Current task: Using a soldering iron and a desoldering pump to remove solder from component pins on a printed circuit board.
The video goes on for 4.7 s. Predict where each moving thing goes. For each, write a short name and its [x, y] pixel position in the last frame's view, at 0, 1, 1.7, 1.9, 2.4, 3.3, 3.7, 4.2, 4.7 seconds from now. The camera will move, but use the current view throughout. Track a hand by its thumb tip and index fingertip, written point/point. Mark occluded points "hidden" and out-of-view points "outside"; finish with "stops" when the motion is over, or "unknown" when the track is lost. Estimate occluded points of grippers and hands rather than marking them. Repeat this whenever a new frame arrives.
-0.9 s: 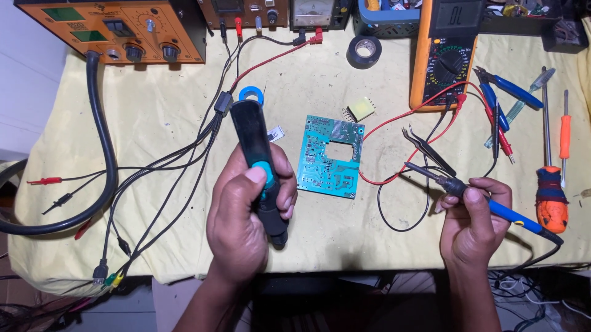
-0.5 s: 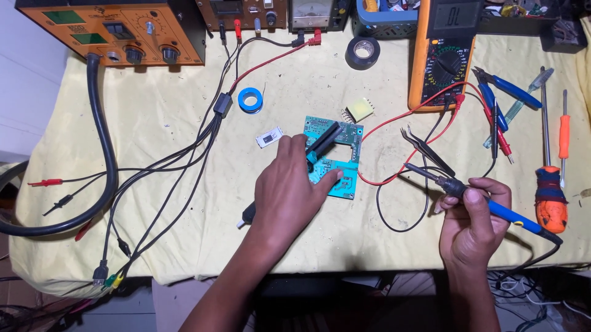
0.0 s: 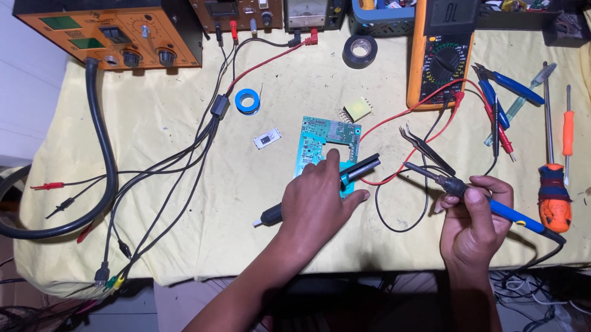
black and teal desoldering pump: [319, 192] [290, 201] [274, 195] [271, 194] [249, 188] [250, 192] [253, 193] stops
blue-handled soldering iron: [480, 199] [483, 198] [481, 198] [480, 198] [480, 197] [478, 197] [471, 196] [426, 195] [444, 198]
green printed circuit board: [328, 158] [312, 154] [305, 152] [305, 152] [305, 152] [305, 154] [305, 153] stops
left hand: [365, 194]/[335, 169] [308, 201]/[322, 176] [284, 198]/[309, 168] [283, 197]/[306, 165] [287, 180]/[261, 142] [292, 194]/[264, 137] [290, 183]/[269, 139] [289, 183]/[270, 142] [287, 185]/[280, 155]
right hand: [470, 189]/[476, 183] [476, 187]/[480, 181] [473, 187]/[478, 181] [473, 188]/[477, 181] [472, 187]/[476, 186] [469, 186]/[474, 186] [460, 188]/[465, 184] [408, 186]/[414, 183] [430, 189]/[436, 185]

